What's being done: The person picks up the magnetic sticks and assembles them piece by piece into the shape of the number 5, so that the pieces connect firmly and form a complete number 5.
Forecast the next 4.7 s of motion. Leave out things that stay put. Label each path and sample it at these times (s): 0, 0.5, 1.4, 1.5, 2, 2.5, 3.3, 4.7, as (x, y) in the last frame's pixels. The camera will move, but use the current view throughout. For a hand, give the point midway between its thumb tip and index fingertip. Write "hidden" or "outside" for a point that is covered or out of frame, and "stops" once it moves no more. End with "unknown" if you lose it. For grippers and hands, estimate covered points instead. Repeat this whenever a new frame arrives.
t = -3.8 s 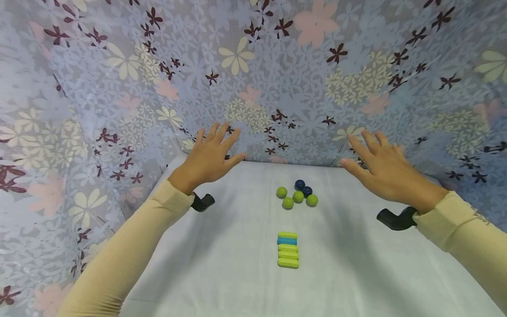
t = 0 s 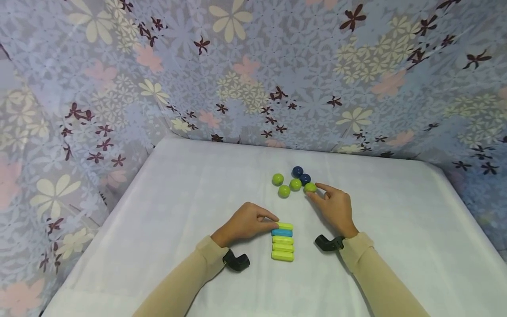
green magnetic ball: (311, 188) (311, 190) (310, 200) (310, 201) (302, 213) stops
lime green magnetic stick: (284, 226) (284, 226) (280, 215) (280, 215) (281, 215) (283, 216) (281, 217) (291, 212)
left hand: (285, 224) (284, 223) (281, 213) (281, 213) (282, 213) (284, 212) (283, 212) (282, 208)
right hand: (317, 188) (317, 189) (316, 200) (316, 202) (310, 213) (306, 216) stops

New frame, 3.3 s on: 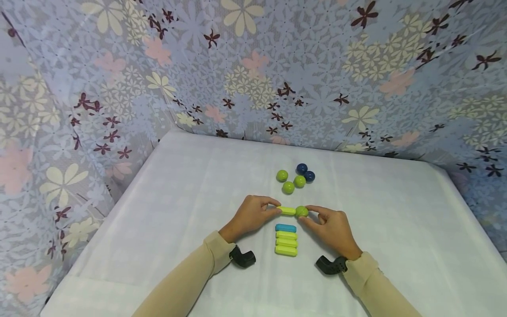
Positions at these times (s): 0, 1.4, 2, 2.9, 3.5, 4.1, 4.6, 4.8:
lime green magnetic stick: (287, 211) (302, 206) stops
green magnetic ball: (288, 188) (288, 188) (288, 188) (289, 188) (286, 192) (279, 196) (279, 202) (279, 202)
left hand: (287, 208) (286, 204) (288, 191) (294, 188) (292, 191) (285, 196) (285, 202) (284, 202)
right hand: (308, 213) (310, 212) (310, 211) (312, 210) (314, 209) stops

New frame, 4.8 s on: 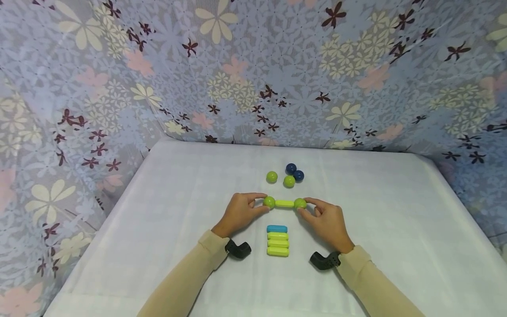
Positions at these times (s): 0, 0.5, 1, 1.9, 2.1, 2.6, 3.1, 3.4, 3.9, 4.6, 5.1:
left hand: (275, 202) (275, 203) (275, 202) (275, 200) (275, 200) (274, 200) (276, 212) (280, 223) (282, 226) stops

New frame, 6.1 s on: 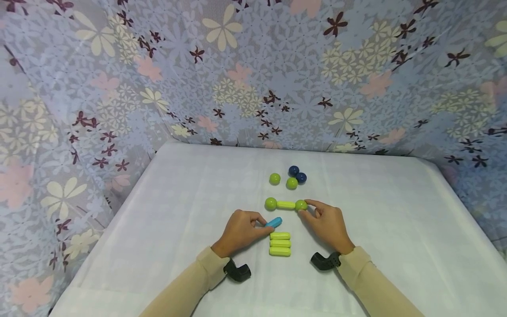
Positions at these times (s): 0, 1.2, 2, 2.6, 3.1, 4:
green magnetic ball: (301, 206) (298, 207) (300, 207) (299, 204) (295, 196) (295, 196)
light blue magnetic stick: (274, 223) (268, 217) (266, 210) stops
left hand: (276, 227) (274, 223) (274, 200) stops
right hand: (308, 207) (307, 207) (307, 206) (306, 206) (307, 203) (299, 182)

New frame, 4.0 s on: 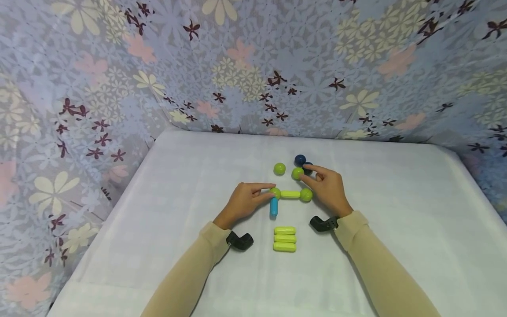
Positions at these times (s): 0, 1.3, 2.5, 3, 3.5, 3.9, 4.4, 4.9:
green magnetic ball: (298, 174) (301, 174) (281, 212) (277, 214) stops
left hand: (281, 190) (282, 190) (284, 182) (285, 181) (284, 180) (282, 181) (283, 201) (287, 215)
right hand: (306, 171) (307, 173) (289, 212) (284, 214) (284, 213) (286, 212) (295, 219) (299, 229)

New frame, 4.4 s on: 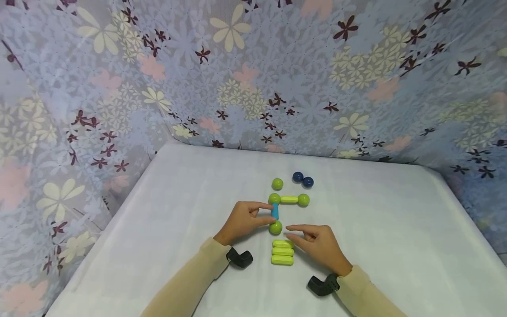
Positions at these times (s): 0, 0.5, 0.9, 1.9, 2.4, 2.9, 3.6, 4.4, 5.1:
lime green magnetic stick: (283, 244) (283, 244) (283, 244) (292, 229) stops
green magnetic ball: (277, 184) (277, 184) (277, 184) (277, 184) (277, 184) (277, 184) (277, 184) (277, 183) (306, 206)
left hand: (281, 215) (285, 228) stops
right hand: (293, 232) (296, 242) (294, 244) (303, 232) (304, 228) (303, 226) (306, 214) (285, 183) (310, 207)

